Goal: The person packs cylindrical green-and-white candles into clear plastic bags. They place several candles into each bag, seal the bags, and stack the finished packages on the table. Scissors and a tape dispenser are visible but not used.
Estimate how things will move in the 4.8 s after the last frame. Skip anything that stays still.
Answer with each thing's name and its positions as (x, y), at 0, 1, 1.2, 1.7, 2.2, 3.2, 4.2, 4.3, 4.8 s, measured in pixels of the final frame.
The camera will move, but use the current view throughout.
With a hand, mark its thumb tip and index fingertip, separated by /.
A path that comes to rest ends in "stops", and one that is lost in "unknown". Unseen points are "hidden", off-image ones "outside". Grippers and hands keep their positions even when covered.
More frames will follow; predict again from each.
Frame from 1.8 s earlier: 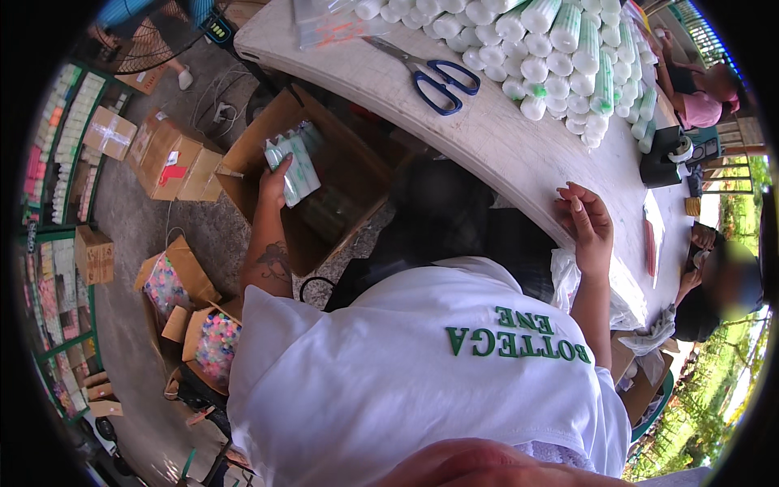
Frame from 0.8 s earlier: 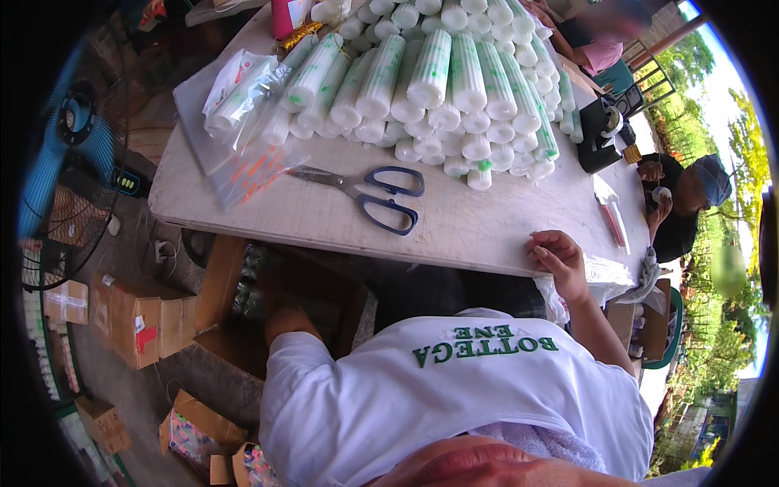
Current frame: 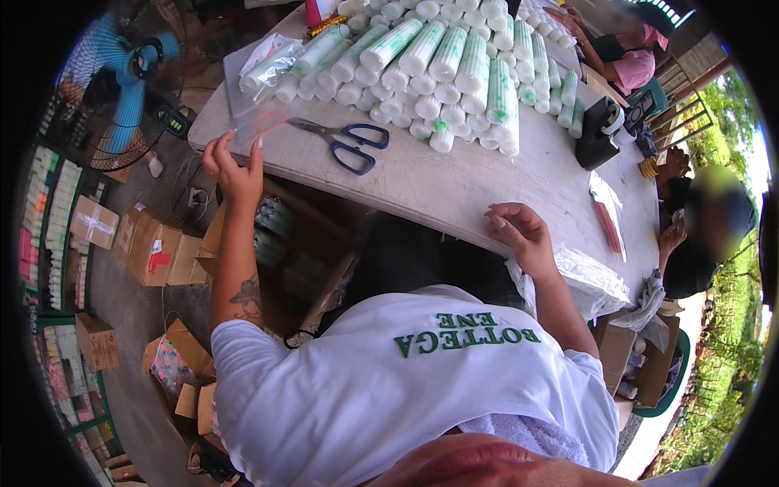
clear plastic bag: (256, 103) (462, 82) (501, 155) (500, 187) (536, 259) (486, 236) (486, 217) (496, 253) (501, 224)
left hand: (257, 142)/(229, 132) (390, 44)/(416, 44) (473, 100)/(490, 104) (431, 191)/(422, 168) (520, 271)/(521, 252) (475, 203)/(472, 217) (452, 167)/(444, 153) (458, 238)/(461, 207) (495, 257)/(480, 170)
right hand: (497, 221)/(493, 211) (548, 224)/(536, 157) (555, 239)/(529, 169) (594, 212)/(589, 211) (557, 263)/(554, 253) (524, 212)/(523, 225) (540, 273)/(536, 244) (574, 278)/(575, 239) (524, 262)/(530, 214)

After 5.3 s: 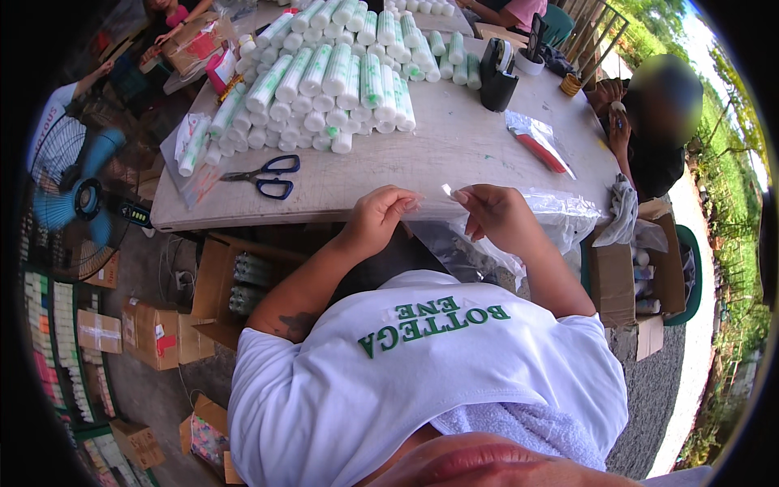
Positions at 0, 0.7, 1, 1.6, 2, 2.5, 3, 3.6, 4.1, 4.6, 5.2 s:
clear plastic bag: (444, 231) (429, 221) (403, 225) (413, 199) (417, 189) (431, 214) (417, 215) (407, 213) (377, 219) (357, 223) (345, 231)
left hand: (410, 203)/(416, 199) (403, 160)/(402, 188) (392, 145)/(409, 162) (388, 140)/(388, 159) (405, 155)/(407, 160) (409, 186)/(422, 181) (401, 187)/(402, 187) (377, 197)/(379, 190) (350, 202)/(352, 201) (347, 203)/(347, 198) (332, 209)/(338, 199)
right hand: (455, 201)/(455, 206) (431, 164)/(442, 181) (407, 180)/(424, 178) (413, 143)/(428, 158) (426, 155)/(427, 164) (436, 189)/(438, 181) (436, 197)/(443, 187) (431, 202)/(432, 192) (414, 235)/(410, 228) (384, 256)/(379, 244) (371, 270)/(360, 260)

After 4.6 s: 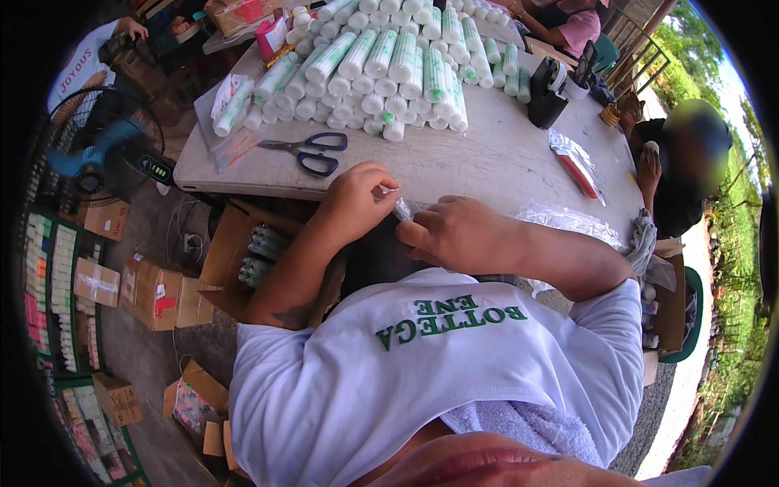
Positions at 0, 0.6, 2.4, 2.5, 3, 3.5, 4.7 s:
clear plastic bag: (402, 213) (388, 219) (337, 200) (340, 200) (339, 196) (340, 196) (350, 197)
green-and-white candle: (403, 55) (403, 55) (353, 210) (360, 210) (351, 206) (358, 209) (367, 205)
green-and-white candle: (381, 54) (381, 54) (382, 60) (401, 54) (347, 171) (334, 210) (345, 210)
green-and-white candle: (357, 55) (357, 55) (357, 55) (357, 55) (357, 55) (355, 62) (395, 129)
left hand: (392, 192)/(393, 186) (375, 195)/(383, 186) (309, 164)/(337, 145) (314, 164)/(340, 143) (315, 160)/(342, 131) (316, 178)/(338, 152) (331, 167)/(352, 140)
right hand: (424, 250)/(422, 237) (411, 262)/(400, 250) (363, 100)/(376, 60) (393, 68)/(410, 42) (354, 192)/(344, 151) (344, 88)/(332, 59) (424, 113)/(421, 78)

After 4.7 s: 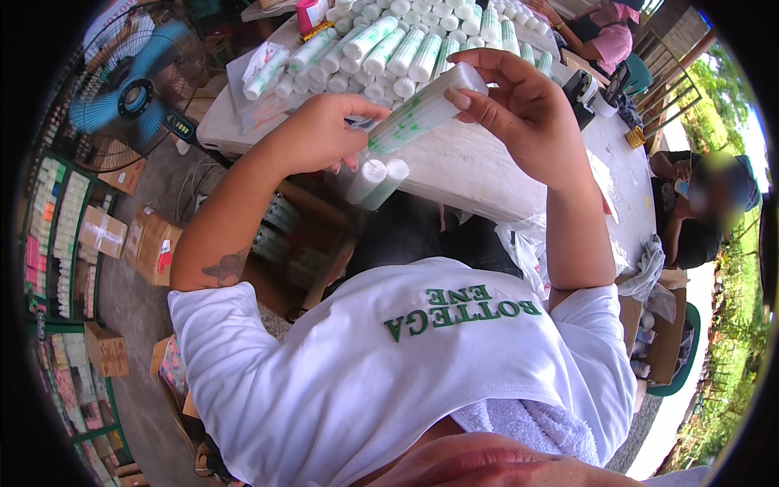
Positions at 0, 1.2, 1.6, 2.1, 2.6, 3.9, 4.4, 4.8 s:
clear plastic bag: (371, 170) (510, 175) (517, 183) (498, 175) stops
green-and-white candle: (386, 184) (521, 163) (519, 160) (493, 151) stops
green-and-white candle: (365, 181) (507, 168) (513, 176) (489, 167) stops
green-and-white candle: (426, 110) (496, 175) (502, 189) (486, 183) (486, 178) (483, 178) (480, 177) (488, 182)
left hand: (358, 139)/(382, 116) (539, 258)/(572, 249) (487, 197)/(517, 165) (474, 194)/(492, 162) (476, 193)/(495, 167) (467, 184)/(476, 151) (452, 177)/(447, 145) (450, 179)/(447, 153)
right hand: (457, 96)/(458, 64) (531, 229)/(529, 211) (560, 235)/(561, 227) (541, 195)/(550, 176) (552, 185)/(558, 173) (531, 210)/(526, 198) (532, 215)/(517, 193) (540, 220)/(523, 195)

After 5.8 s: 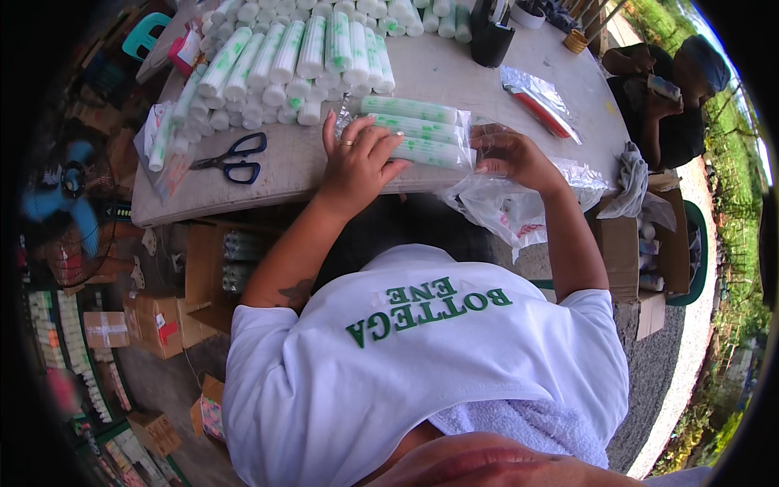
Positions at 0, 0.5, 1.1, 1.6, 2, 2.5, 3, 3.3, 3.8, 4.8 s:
left hand: (402, 167)/(399, 141) (403, 165)/(397, 137) (402, 163)/(395, 152) (406, 165)/(400, 163) (405, 167)/(400, 167) (404, 169)/(404, 165) stops
right hand: (476, 171)/(471, 147) (480, 157)/(479, 152) (479, 163)/(483, 146) (477, 149)/(477, 137) (478, 150)/(464, 130) (474, 147)/(472, 132) (475, 123)/(474, 127) (478, 142)/(469, 131) (486, 157)/(475, 145) (492, 151)/(477, 142)

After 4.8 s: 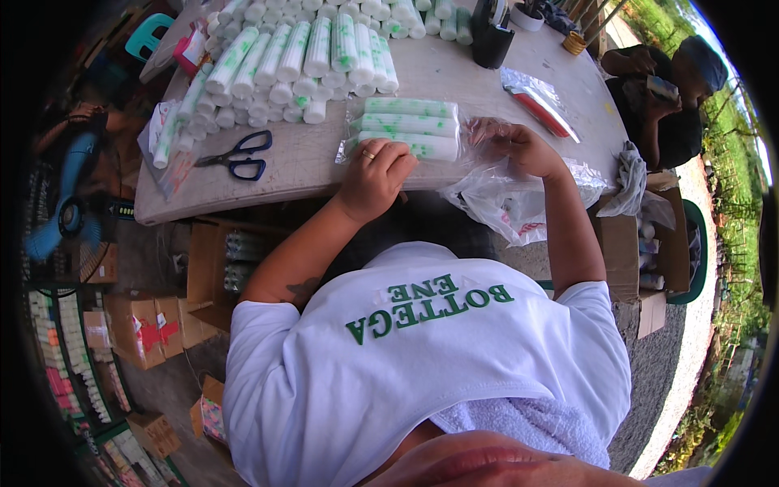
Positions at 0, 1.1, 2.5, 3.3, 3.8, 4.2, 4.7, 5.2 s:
clear plastic bag: (420, 131) (427, 134) (433, 136) (443, 132) (441, 131) (439, 131) stops
left hand: (408, 164)/(411, 162) (412, 160)/(407, 157) (429, 162)/(429, 158) (428, 153)/(435, 144) (427, 154)/(434, 139) stops
right hand: (493, 150)/(478, 141) (500, 169)/(509, 165) (459, 165)/(458, 155) (520, 44)/(515, 50) (494, 15)/(500, 26) (500, 44)/(501, 44) (445, 163)/(455, 158) (484, 67)/(505, 66)

